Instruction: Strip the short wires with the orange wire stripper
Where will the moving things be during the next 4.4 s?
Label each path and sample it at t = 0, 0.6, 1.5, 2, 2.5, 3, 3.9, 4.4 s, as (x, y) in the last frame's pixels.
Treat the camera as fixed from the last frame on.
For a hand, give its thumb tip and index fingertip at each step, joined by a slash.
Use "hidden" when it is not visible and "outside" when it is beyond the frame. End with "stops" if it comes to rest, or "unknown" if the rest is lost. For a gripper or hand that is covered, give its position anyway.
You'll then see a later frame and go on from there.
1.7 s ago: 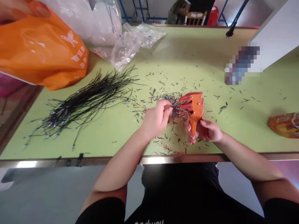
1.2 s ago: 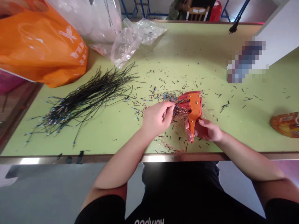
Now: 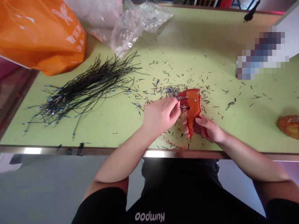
left hand: (176, 103)/(175, 109) (176, 102)/(174, 108) (172, 103)/(172, 108) (176, 102)/(175, 106) (173, 103)/(173, 108) (173, 101)/(173, 106) (176, 101)/(176, 101) (176, 101)/(177, 101)
right hand: (195, 119)/(187, 124) (193, 119)/(187, 123) (191, 120)/(185, 123) (194, 117)/(188, 122) (190, 121)/(186, 124) (196, 118)/(187, 124) (204, 115)/(193, 126) (197, 116)/(198, 128)

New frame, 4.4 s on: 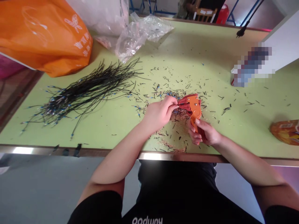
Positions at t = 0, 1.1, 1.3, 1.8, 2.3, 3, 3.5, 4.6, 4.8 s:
orange wire stripper: (194, 110) (192, 112) (191, 112) (193, 113) (195, 113) (197, 112) (244, 99) (196, 112) (199, 110)
left hand: (175, 105)/(175, 104) (171, 103)/(173, 105) (173, 104)/(175, 106) (174, 103)/(175, 106) (173, 105)/(175, 106) (170, 106)/(175, 107) (147, 84)/(150, 89) (180, 110)/(181, 113) (185, 114)/(183, 118)
right hand: (194, 119)/(195, 131) (200, 115)/(183, 122) (200, 112)/(184, 121) (200, 116)/(185, 125) (198, 117)/(188, 126) (195, 119)/(192, 129) (233, 104)/(221, 110) (203, 120)/(187, 119) (204, 117)/(186, 115)

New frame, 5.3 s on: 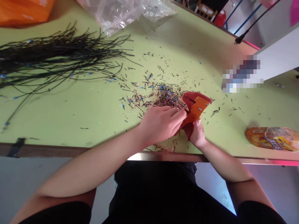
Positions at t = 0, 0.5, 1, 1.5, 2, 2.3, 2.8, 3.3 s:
short black wire with blue tip: (187, 112) (187, 112) (187, 111) (176, 100) (178, 101) (182, 100) (179, 102) (176, 101)
left hand: (183, 116)/(180, 118) (182, 115)/(181, 118) (180, 113)/(180, 115) (170, 100)/(171, 99) (171, 100)/(173, 98) (172, 101)/(177, 102) (170, 101)/(174, 100) (167, 103)/(170, 105)

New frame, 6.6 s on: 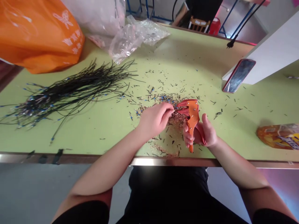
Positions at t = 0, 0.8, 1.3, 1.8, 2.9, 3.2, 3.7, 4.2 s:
orange wire stripper: (192, 116) (190, 118) (189, 118) (218, 112) (224, 77) (206, 100) (192, 111) (188, 114)
short black wire with blue tip: hidden hidden hidden hidden hidden (166, 101) (171, 106) (169, 106)
left hand: (170, 111)/(171, 111) (169, 112)/(169, 110) (169, 112)/(170, 110) (151, 100)/(157, 101) (162, 103)/(163, 104) (164, 103)/(165, 104) (167, 109)/(169, 109) (166, 108)/(167, 109)
right hand: (206, 112)/(186, 131) (200, 116)/(182, 130) (191, 120)/(187, 134) (224, 115)/(209, 125) (218, 85)/(220, 83) (200, 105)/(192, 102) (183, 119)/(179, 120) (180, 122)/(176, 126)

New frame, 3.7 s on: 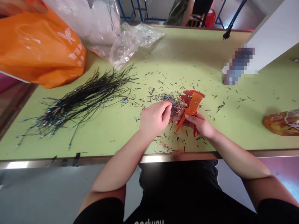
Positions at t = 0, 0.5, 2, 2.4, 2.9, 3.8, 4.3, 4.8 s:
orange wire stripper: (192, 106) (189, 110) (191, 109) (194, 108) (194, 109) (188, 111) (191, 113) (190, 114)
short black wire with blue tip: (172, 104) (170, 104) (181, 112) (184, 114) (185, 115) (177, 105) (175, 106) (175, 108)
left hand: (168, 107)/(171, 106) (167, 106)/(169, 107) (177, 115)/(178, 116) (181, 118)/(181, 118) (181, 119)/(183, 120) (171, 108)/(174, 108) (171, 106)/(172, 107) (169, 109)/(170, 107)
right hand: (185, 115)/(181, 117) (181, 118)/(179, 122) (185, 118)/(181, 119) (187, 117)/(190, 121) (186, 117)/(185, 125) (186, 119)/(180, 124) (195, 118)/(184, 128) (193, 119)/(183, 128)

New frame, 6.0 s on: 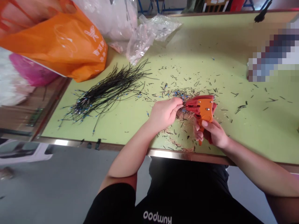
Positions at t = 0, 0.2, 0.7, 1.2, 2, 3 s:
orange wire stripper: (205, 112) (242, 107) (213, 109) (207, 110) (210, 110) (203, 112)
short black wire with blue tip: hidden hidden (185, 102) (194, 111) (199, 114) (190, 101)
left hand: (181, 104)/(181, 107) (155, 86)/(158, 91) (182, 103)/(182, 104) (190, 111)/(190, 113) (198, 119)/(195, 121) (180, 104)/(186, 101)
right hand: (199, 122)/(197, 131) (230, 113)/(224, 121) (212, 115)/(198, 116) (205, 118)/(192, 118) (211, 114)/(194, 113) (210, 108)/(196, 125)

